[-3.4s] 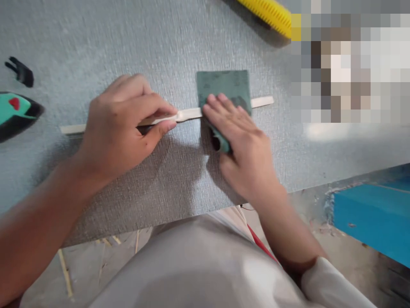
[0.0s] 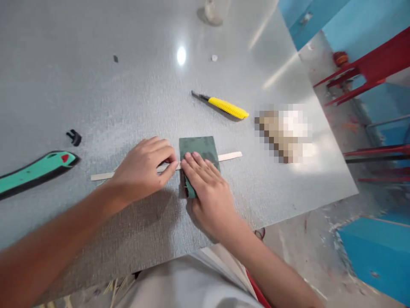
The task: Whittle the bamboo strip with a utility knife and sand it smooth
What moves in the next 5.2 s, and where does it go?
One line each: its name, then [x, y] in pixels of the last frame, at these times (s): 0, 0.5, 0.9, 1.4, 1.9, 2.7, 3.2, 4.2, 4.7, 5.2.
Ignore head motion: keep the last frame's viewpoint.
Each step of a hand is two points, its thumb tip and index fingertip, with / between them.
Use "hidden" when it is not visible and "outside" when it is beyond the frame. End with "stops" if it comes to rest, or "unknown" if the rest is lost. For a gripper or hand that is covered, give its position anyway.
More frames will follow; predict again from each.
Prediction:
thin bamboo strip: [170, 167] [174, 166] [175, 166] [175, 156] [165, 145] [159, 143] [156, 141] stops
folded green sandpaper: [199, 159] [206, 157] [208, 156] [200, 147] [199, 127] [195, 129] [196, 128] [187, 135] [200, 130] [199, 129]
left hand: [177, 161]/[172, 167] [178, 161]/[174, 167] [180, 162]/[174, 167] [176, 157]/[168, 160] [167, 142]/[160, 150] [166, 140]/[159, 143] [163, 143]/[158, 140] [165, 143]/[159, 140] [163, 143]/[158, 139] [161, 143]/[158, 142]
right hand: [209, 192]/[188, 159] [212, 192]/[190, 159] [211, 192]/[189, 157] [212, 175]/[183, 148] [207, 154]/[181, 129] [187, 149]/[175, 128] [190, 147]/[179, 132] [190, 154]/[174, 138] [198, 150]/[182, 132] [202, 149]/[182, 130]

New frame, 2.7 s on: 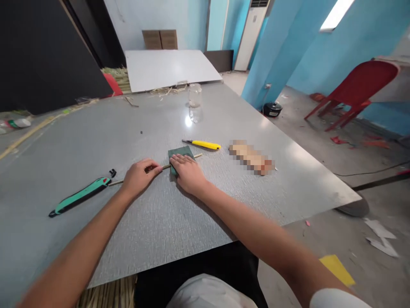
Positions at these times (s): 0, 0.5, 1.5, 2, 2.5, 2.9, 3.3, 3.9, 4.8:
folded green sandpaper: [181, 157] [182, 157] [176, 161] [184, 157] [183, 157] [177, 162] [176, 162] [173, 166] [176, 164]
right hand: [177, 170]/[169, 158] [179, 169]/[172, 161] [179, 174]/[169, 165] [185, 170]/[174, 161] [188, 169]/[174, 160] [184, 174]/[169, 164] [182, 174]/[168, 164] [179, 178]/[163, 167] [185, 175]/[170, 165]

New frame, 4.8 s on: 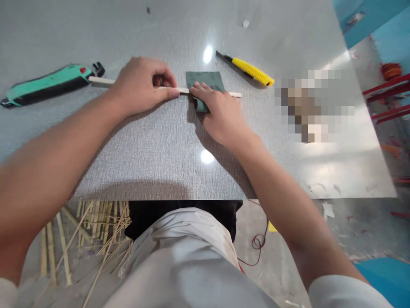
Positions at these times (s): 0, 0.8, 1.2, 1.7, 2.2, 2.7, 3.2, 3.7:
thin bamboo strip: [170, 89] [169, 88] [168, 88] [167, 90] [156, 87] [157, 90] [156, 90] [149, 81]
folded green sandpaper: [205, 88] [202, 88] [199, 87] [212, 83] [224, 79] [200, 86] [201, 85] [223, 74]
left hand: [181, 89]/[175, 88] [180, 85]/[174, 92] [179, 84]/[175, 92] [178, 86]/[177, 83] [176, 86]/[171, 93] [178, 90]/[174, 94] [176, 91]/[170, 96] [169, 79]/[164, 90]
right hand: [213, 110]/[192, 89] [211, 109]/[188, 84] [211, 111]/[187, 83] [217, 109]/[195, 82] [219, 106]/[199, 76] [210, 112]/[185, 84] [212, 111]/[188, 82] [224, 107]/[203, 79]

